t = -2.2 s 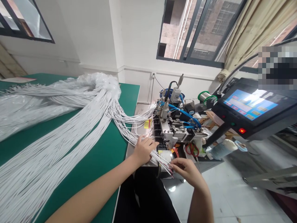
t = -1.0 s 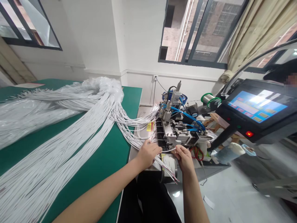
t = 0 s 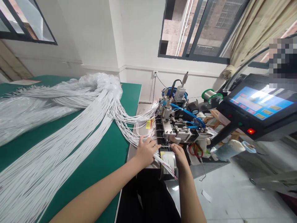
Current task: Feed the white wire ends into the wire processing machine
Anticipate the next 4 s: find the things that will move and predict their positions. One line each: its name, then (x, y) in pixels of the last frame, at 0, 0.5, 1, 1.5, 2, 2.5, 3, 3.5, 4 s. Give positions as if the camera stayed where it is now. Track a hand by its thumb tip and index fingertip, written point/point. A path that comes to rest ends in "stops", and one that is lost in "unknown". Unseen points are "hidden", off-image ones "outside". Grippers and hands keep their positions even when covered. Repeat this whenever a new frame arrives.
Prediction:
white wire: hidden hidden (165, 163) (166, 147) (165, 147) (166, 148) (166, 146) (166, 146) hidden
right hand: (171, 145)/(173, 150) (179, 150)/(178, 155) (173, 165)/(173, 170) (174, 148)/(173, 150) (171, 146)/(171, 148) (174, 146)/(173, 150) (172, 145)/(173, 150) (171, 145)/(173, 150) (177, 146)/(176, 152)

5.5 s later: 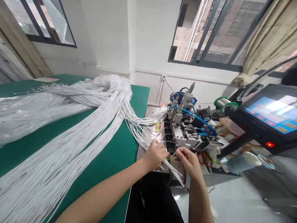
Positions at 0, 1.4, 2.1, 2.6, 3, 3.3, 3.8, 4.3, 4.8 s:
left hand: (166, 154)/(168, 155) (163, 153)/(169, 146) (162, 153)/(171, 148) (166, 153)/(170, 154) (163, 156)/(172, 151) (163, 154)/(172, 150) (161, 156)/(171, 150) (162, 156)/(171, 150) (162, 154)/(168, 146)
right hand: (178, 151)/(178, 155) (188, 156)/(186, 159) (184, 158)/(184, 161) (182, 150)/(181, 153) (181, 151)/(181, 155) (181, 151)/(181, 156) (181, 150)/(182, 156) (181, 151)/(182, 155) (190, 156)/(188, 160)

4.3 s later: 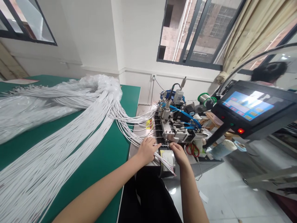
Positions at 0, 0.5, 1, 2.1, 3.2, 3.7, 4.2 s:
white wire: hidden hidden (162, 159) (166, 146) (165, 145) (164, 145) hidden
left hand: (153, 151)/(161, 145) (153, 149)/(158, 141) (153, 148)/(159, 139) (151, 149)/(161, 146) (152, 150)/(161, 145) (152, 150)/(160, 145) (153, 148)/(157, 142)
right hand: (170, 144)/(171, 148) (178, 148)/(177, 152) (166, 159)/(166, 162) (172, 144)/(172, 147) (170, 144)/(172, 149) (171, 145)/(172, 150) (176, 152)/(176, 157)

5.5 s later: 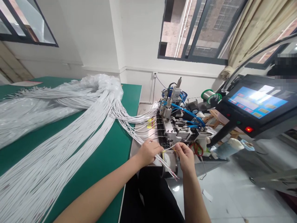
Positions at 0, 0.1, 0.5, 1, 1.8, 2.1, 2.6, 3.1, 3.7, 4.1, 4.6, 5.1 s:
white wire: hidden hidden hidden hidden hidden (166, 161) (168, 151) (167, 147) (168, 145) (167, 145) hidden hidden
left hand: (160, 150)/(163, 150) (159, 150)/(163, 150) (156, 149)/(164, 146) (155, 149)/(162, 145) (156, 147)/(161, 141) (157, 146)/(162, 140) (154, 148)/(163, 145) (155, 149)/(162, 148) (155, 148)/(164, 145) (154, 149)/(163, 145) (155, 148)/(161, 141) (156, 147)/(162, 142)
right hand: (176, 145)/(175, 148) (176, 144)/(175, 148) (173, 144)/(174, 149) (172, 144)/(174, 149) (180, 149)/(179, 155) (175, 163)/(175, 170) (174, 154)/(174, 157) (173, 144)/(172, 147) (172, 144)/(174, 149) (172, 144)/(174, 149) (180, 147)/(179, 152) (174, 167)/(175, 172)

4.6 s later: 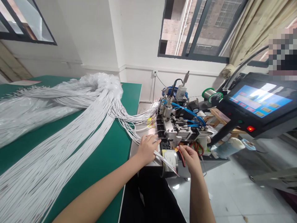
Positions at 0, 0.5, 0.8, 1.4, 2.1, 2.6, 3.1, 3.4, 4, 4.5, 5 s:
white wire: hidden (166, 162) (168, 155) (168, 147) (167, 144) (167, 144) hidden hidden hidden hidden hidden
white wire: hidden hidden hidden hidden hidden hidden hidden (168, 155) (169, 149) (169, 145) (167, 145)
left hand: (155, 147)/(161, 141) (156, 147)/(162, 142) (153, 149)/(163, 146) (155, 149)/(163, 149) (153, 149)/(163, 144) (153, 150)/(162, 145) (155, 147)/(163, 139) (155, 147)/(163, 143) (155, 150)/(164, 150) (154, 150)/(164, 146) (154, 150)/(162, 145)
right hand: (181, 147)/(179, 152) (174, 167)/(175, 172) (176, 157)/(177, 162) (175, 143)/(174, 147) (172, 143)/(174, 148) (173, 144)/(174, 149) (180, 160)/(179, 160) (176, 159)/(176, 160) (177, 146)/(176, 148) (175, 144)/(174, 147) (172, 144)/(175, 149)

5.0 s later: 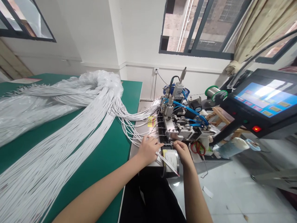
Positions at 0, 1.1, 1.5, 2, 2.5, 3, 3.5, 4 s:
white wire: hidden (167, 163) (171, 149) (171, 144) (168, 144) (167, 145) hidden hidden
white wire: hidden hidden hidden hidden hidden hidden (160, 154) (166, 144)
right hand: (173, 143)/(176, 148) (176, 170)/(177, 175) (182, 148)/(182, 151) (177, 142)/(176, 145) (174, 143)/(176, 148) (177, 145)/(177, 149) (163, 156)/(163, 157) (173, 145)/(173, 147)

